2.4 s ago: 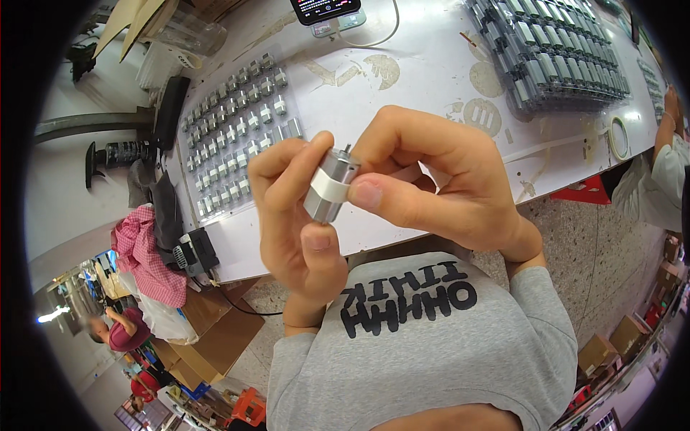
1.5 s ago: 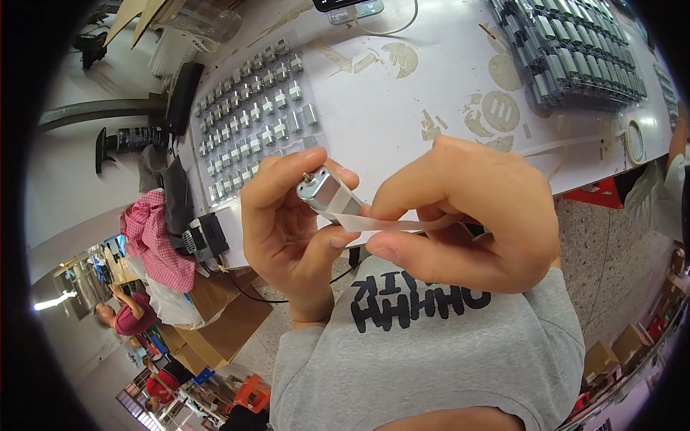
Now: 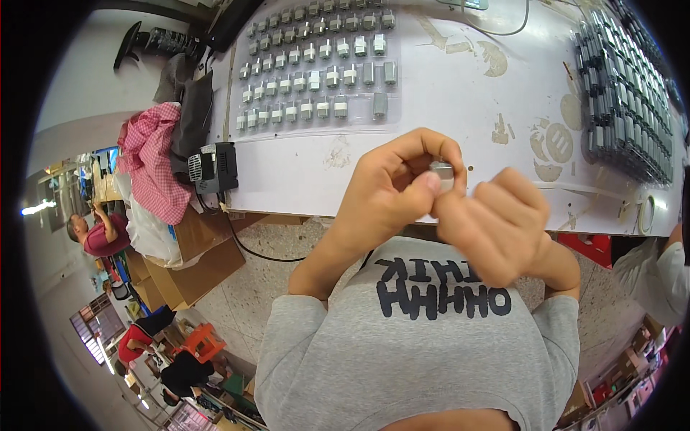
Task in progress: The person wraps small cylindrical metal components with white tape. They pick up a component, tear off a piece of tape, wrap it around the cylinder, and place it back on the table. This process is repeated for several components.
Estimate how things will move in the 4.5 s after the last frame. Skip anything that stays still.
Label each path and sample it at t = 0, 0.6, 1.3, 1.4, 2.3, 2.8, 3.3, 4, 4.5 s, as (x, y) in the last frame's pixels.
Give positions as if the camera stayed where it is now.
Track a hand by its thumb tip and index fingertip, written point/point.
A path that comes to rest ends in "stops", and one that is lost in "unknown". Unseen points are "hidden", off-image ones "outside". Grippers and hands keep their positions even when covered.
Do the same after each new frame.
small silver cylindrical motor: (440, 178) (376, 110) (359, 106) (360, 105) stops
small silver cylindrical motor: (369, 73) (369, 73) (369, 73) (369, 73) (372, 73) (369, 77) (442, 132) (466, 177) hidden
white tape strip: hidden (488, 157) (466, 158) (463, 159) (475, 163) (496, 140) (471, 140) (471, 184) (476, 149)
left hand: (449, 171)/(456, 158) (378, 126)/(375, 98) (348, 108)/(353, 90) (350, 107)/(356, 90) (375, 84)/(372, 62) (366, 86)/(364, 66) (446, 158)/(448, 100) (469, 201)/(473, 142) (409, 146)/(412, 100)
right hand: (453, 213)/(449, 209) (491, 175)/(486, 146) (476, 176)/(470, 121) (473, 178)/(465, 125) (479, 171)/(473, 178) (500, 150)/(491, 155) (485, 152)/(480, 149) (483, 190)/(493, 193) (457, 168)/(478, 147)

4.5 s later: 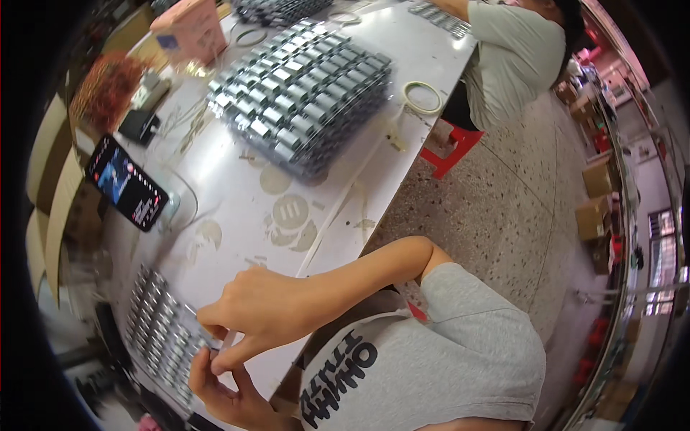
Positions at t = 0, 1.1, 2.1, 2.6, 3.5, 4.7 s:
white tape strip: (229, 342) hidden (236, 359) (229, 364) (228, 346) (231, 352)
left hand: (223, 361)/(194, 349) (244, 352)/(206, 337) (251, 344)/(207, 340) (240, 341)/(202, 330) (236, 350)/(190, 341) (247, 352)/(199, 327)
right hand: (228, 366)/(233, 333) (235, 357)/(238, 334) (246, 362)/(244, 353) (246, 376)/(239, 371) (237, 340)/(239, 334) (229, 348)/(226, 337)

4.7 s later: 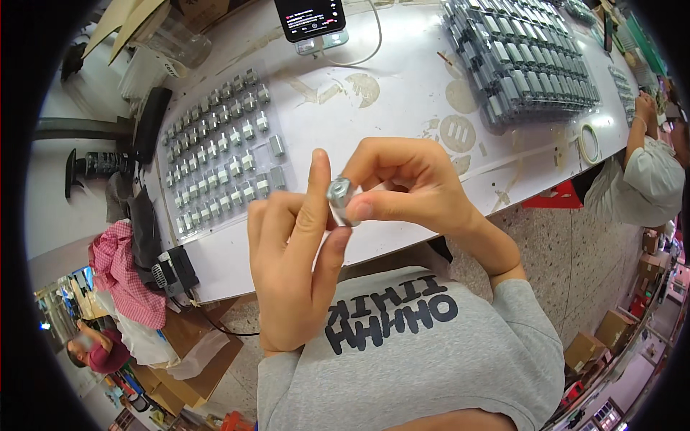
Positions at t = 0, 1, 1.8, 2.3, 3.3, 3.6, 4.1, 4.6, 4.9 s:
small silver cylindrical motor: (342, 200) (344, 189) (362, 236) (372, 202) (335, 215) (328, 230) (328, 236) (327, 209) (326, 207)
white tape strip: (343, 215) (383, 178) (396, 202) (384, 211) (359, 232) (349, 237) (342, 228) (340, 219) (373, 215)
left hand: (346, 226)/(323, 162) (357, 197)/(339, 165) (391, 247)/(352, 203) (391, 233)/(346, 172) (363, 231)/(312, 188) (360, 249)/(296, 205) (359, 278)/(284, 197) (336, 236)/(299, 171) (335, 224)/(325, 175)
right hand: (351, 209)/(347, 195) (355, 189)/(367, 180) (373, 231)/(379, 208) (365, 208)/(387, 204) (383, 239)/(394, 232) (377, 235)/(388, 230) (360, 224)/(371, 219) (360, 222)/(362, 215) (360, 217)/(358, 222)

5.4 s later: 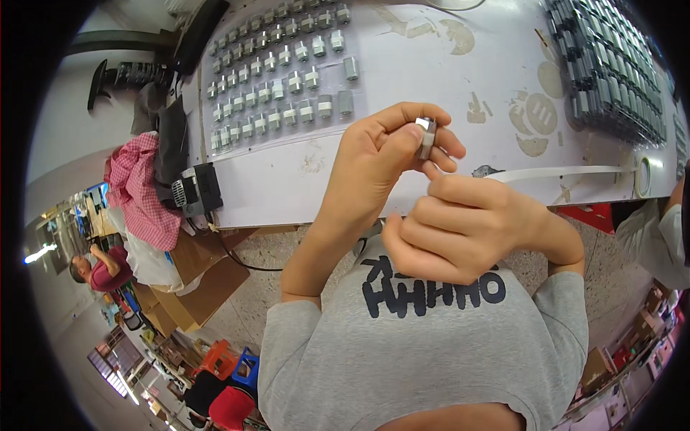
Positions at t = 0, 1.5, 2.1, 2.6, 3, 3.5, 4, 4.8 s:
small silver cylindrical motor: (425, 138) (337, 72) stops
small silver cylindrical motor: (350, 68) (350, 68) (346, 70) (360, 81) (439, 103) (479, 151) (477, 161) (493, 151)
white tape strip: (512, 176) (490, 146) (501, 139) (444, 184) (477, 138) (497, 139) (492, 174) (502, 165)
left hand: (418, 124)/(440, 117) (323, 78)/(325, 65) (351, 89)/(350, 65) (351, 99)/(352, 70) (428, 113)/(424, 92) (475, 180)/(478, 109) (489, 199)/(468, 107) (480, 197)/(495, 131)
right hand: (420, 216)/(427, 218) (483, 155)/(492, 145) (507, 157)/(503, 140) (456, 199)/(452, 147) (493, 156)/(489, 143) (512, 159)/(500, 153) (509, 179)/(516, 180) (474, 186)/(504, 171)

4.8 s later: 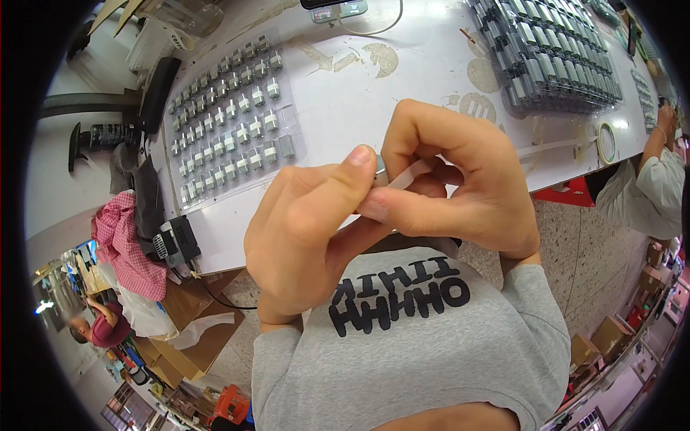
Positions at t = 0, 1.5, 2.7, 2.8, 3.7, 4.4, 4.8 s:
small silver cylindrical motor: (378, 172) (398, 142) (399, 149) (399, 149) (393, 165) (395, 186) (402, 195)
white tape strip: (401, 180) (435, 143) (454, 142) (454, 142) (411, 163) (412, 186) (411, 193)
left hand: (398, 212)/(368, 156) (389, 173)/(391, 106) (422, 182)/(396, 105) (416, 174)/(397, 104) (411, 189)/(386, 121) (423, 216)/(385, 151) (435, 231)/(385, 153)
right hand: (374, 206)/(407, 185) (374, 158)/(412, 152) (404, 142)/(405, 140) (401, 143)/(403, 140) (429, 168)/(426, 170) (430, 187)/(439, 189) (425, 189)/(421, 187)

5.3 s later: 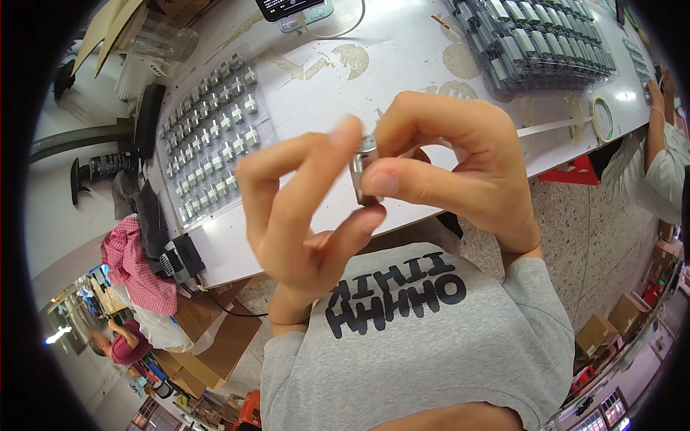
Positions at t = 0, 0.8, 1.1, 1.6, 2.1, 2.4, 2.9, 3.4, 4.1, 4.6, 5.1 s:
small silver cylindrical motor: (365, 170) (342, 192) (349, 201) (347, 175) (351, 184) (357, 188) (350, 180) (353, 163) (358, 172) (357, 171) (340, 176)
white tape strip: (362, 205) (364, 201) (367, 214) (379, 167) (378, 188) (384, 190) (403, 179) (410, 172) (416, 184) (411, 172) (512, 151)
left hand: (393, 212)/(343, 133) (370, 234)/(311, 146) (358, 242)/(323, 149) (378, 205)/(314, 120) (384, 224)/(325, 126) (393, 232)/(328, 132) (362, 227)/(310, 126) (365, 192)/(323, 121) (361, 199)/(313, 123) (357, 202)/(312, 143) (349, 197)/(343, 140)
right hand: (372, 183)/(377, 169) (387, 208)/(394, 192) (383, 217)/(390, 200) (374, 186)/(383, 168) (397, 199)/(395, 184) (391, 203)/(402, 184) (387, 193)/(392, 173) (383, 182)/(391, 170) (400, 195)/(398, 181) (388, 188)/(395, 174) (379, 201)/(374, 188)

